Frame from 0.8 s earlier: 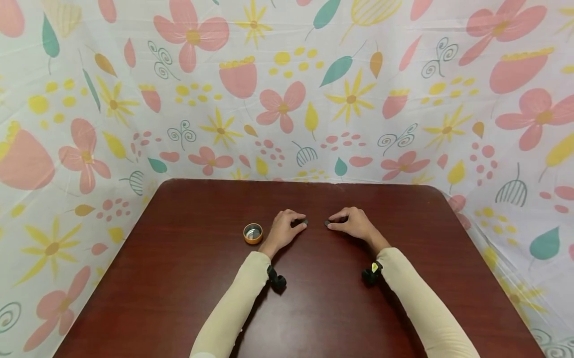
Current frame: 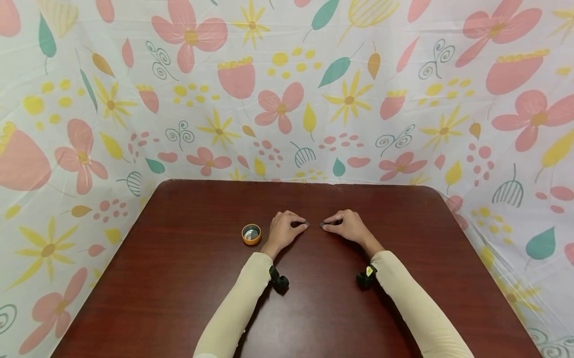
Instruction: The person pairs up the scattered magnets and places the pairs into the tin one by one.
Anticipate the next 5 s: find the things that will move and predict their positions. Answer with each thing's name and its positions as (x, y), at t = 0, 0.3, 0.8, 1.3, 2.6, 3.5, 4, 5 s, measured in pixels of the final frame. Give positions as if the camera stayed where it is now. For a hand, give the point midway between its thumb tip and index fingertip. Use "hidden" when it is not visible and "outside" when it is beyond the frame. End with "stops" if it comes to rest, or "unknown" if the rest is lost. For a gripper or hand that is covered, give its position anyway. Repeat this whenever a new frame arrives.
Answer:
small dark round magnet: (308, 224) (309, 224) (313, 224) (312, 226) (311, 225) (313, 221) (318, 222) (273, 224)
small dark round magnet: (322, 225) (321, 225) (317, 224) (319, 226) (313, 225) (316, 221) (321, 222) (275, 223)
left hand: (316, 223) (318, 224) (322, 225) (316, 220) (263, 232) stops
right hand: (332, 225) (330, 224) (328, 225) (331, 222) (320, 226) (324, 223) (330, 224) (285, 225)

